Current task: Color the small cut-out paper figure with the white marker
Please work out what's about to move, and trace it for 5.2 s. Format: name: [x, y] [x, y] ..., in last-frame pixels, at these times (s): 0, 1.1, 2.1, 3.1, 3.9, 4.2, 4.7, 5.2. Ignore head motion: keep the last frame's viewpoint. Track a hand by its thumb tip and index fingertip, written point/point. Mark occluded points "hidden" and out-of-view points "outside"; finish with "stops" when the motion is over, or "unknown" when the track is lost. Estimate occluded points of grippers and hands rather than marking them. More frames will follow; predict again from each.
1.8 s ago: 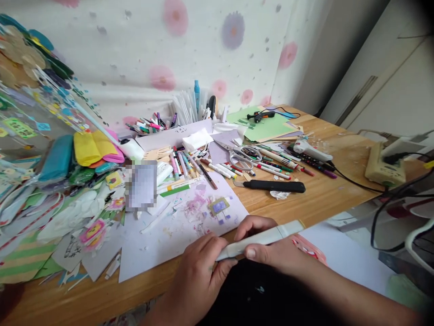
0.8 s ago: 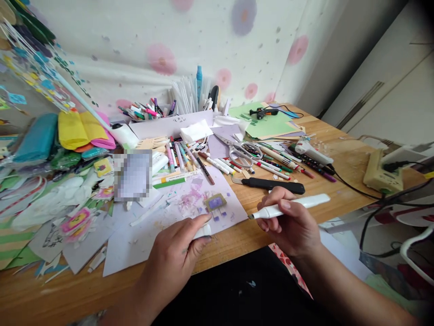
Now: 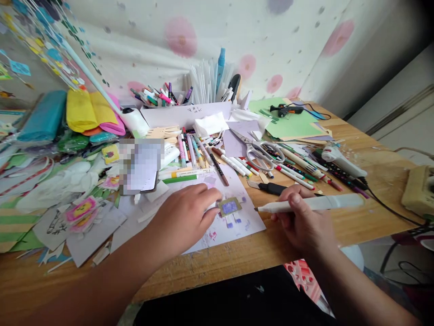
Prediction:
white marker: [310, 205] [286, 228] [290, 204] [254, 202] [272, 219] [274, 217] [299, 217] [287, 219]
white marker cap: [211, 207] hidden hidden [217, 219] [227, 242] [227, 225] hidden hidden
left hand: [213, 205]/[216, 202] [224, 214]/[226, 206] [223, 214]/[229, 202] [231, 218]/[225, 205] [254, 254]/[231, 233] [245, 231]/[232, 231] [223, 211]/[228, 209] [226, 217]/[224, 206]
right hand: [288, 193]/[286, 203] [248, 220]/[255, 221] [259, 203]/[268, 205] [237, 206]/[238, 207] [256, 218]/[248, 224] [246, 219]/[241, 224] [259, 210]/[265, 207] [246, 213]/[256, 218]

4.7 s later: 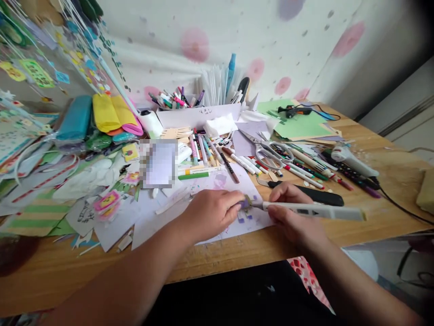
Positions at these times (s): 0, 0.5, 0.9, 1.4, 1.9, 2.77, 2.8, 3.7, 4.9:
white marker: [311, 210] [298, 213] [297, 217] [297, 217] [300, 214] [310, 207] [305, 208] [262, 194] [336, 187]
white marker cap: hidden hidden hidden hidden hidden [239, 209] [240, 211] [236, 218] [234, 217]
left hand: [235, 204]/[240, 204] [237, 211]/[235, 201] [236, 208]/[236, 201] [236, 208]/[235, 201] [236, 208]/[235, 201] [247, 224]/[254, 200] [247, 225]/[255, 201] [250, 224]/[249, 210] [247, 225]/[223, 235]
right hand: [271, 203]/[276, 202] [258, 207]/[268, 212] [257, 208]/[265, 213] [256, 211]/[266, 216] [258, 207]/[267, 213] [260, 205]/[268, 207] [257, 206]/[266, 209] [268, 194]/[259, 181] [304, 188]/[308, 204]

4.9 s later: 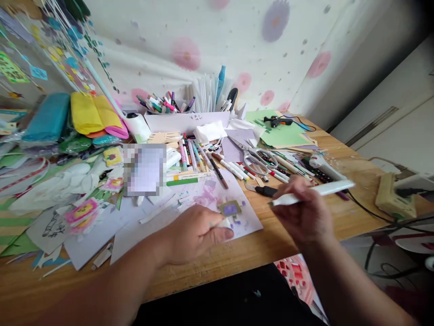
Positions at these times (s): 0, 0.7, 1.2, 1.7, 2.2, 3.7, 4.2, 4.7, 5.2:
white marker: [312, 193] [281, 218] [281, 223] [281, 223] [282, 222] stops
white marker cap: [223, 225] [227, 204] [227, 205] [227, 206] [227, 205] [228, 205] [227, 209] [226, 210] [224, 207]
left hand: [236, 232]/[213, 244] [227, 214]/[229, 204] [227, 214]/[226, 207] [227, 214]/[226, 207] [227, 214]/[226, 207] [228, 214]/[225, 208] [230, 222]/[226, 208] [232, 225]/[227, 209] [227, 219]/[227, 208]
right hand: [287, 194]/[290, 209] [251, 218]/[255, 218] [246, 219]/[251, 220] stops

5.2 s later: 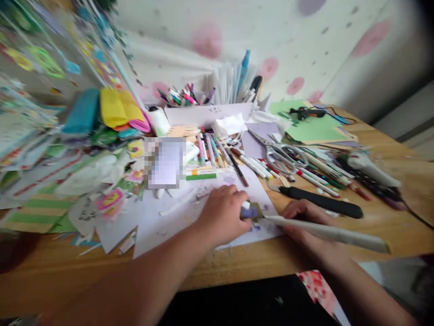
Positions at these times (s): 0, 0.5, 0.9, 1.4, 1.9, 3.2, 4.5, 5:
white marker: [324, 232] [320, 237] [320, 235] [319, 234] [316, 235] [317, 230] [325, 222] [317, 228]
white marker cap: [245, 206] [246, 206] [248, 206] [248, 206] [248, 205] [249, 206] [248, 206] [237, 201]
right hand: [285, 223]/[290, 223] [279, 229]/[285, 230] [280, 228]/[287, 229] [278, 230]/[284, 231] [276, 231]/[282, 230] [278, 226]/[284, 228] [293, 217]/[295, 217] [280, 223]/[287, 224]

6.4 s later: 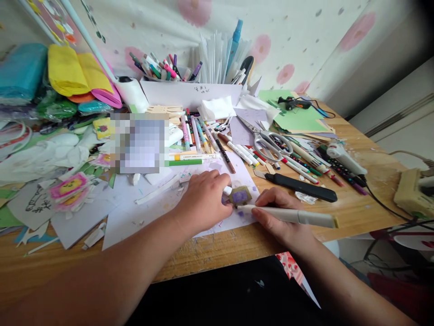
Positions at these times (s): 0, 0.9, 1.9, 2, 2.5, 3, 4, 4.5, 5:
white marker: [288, 216] [290, 217] [292, 215] [291, 215] [307, 214] [315, 235] [300, 224] [289, 218] [290, 218]
left hand: [226, 201]/[226, 192] [228, 201]/[226, 194] [228, 202]/[226, 195] [228, 201]/[225, 195] [232, 203]/[227, 195] [236, 202]/[230, 193] [226, 200]/[224, 193] stops
right hand: [253, 209]/[260, 212] [255, 208]/[263, 212] [256, 206]/[264, 211] [256, 206]/[264, 211] [268, 204]/[274, 207] [269, 217]/[277, 217] [257, 212]/[266, 215] [254, 209]/[260, 212] [253, 209]/[259, 212]

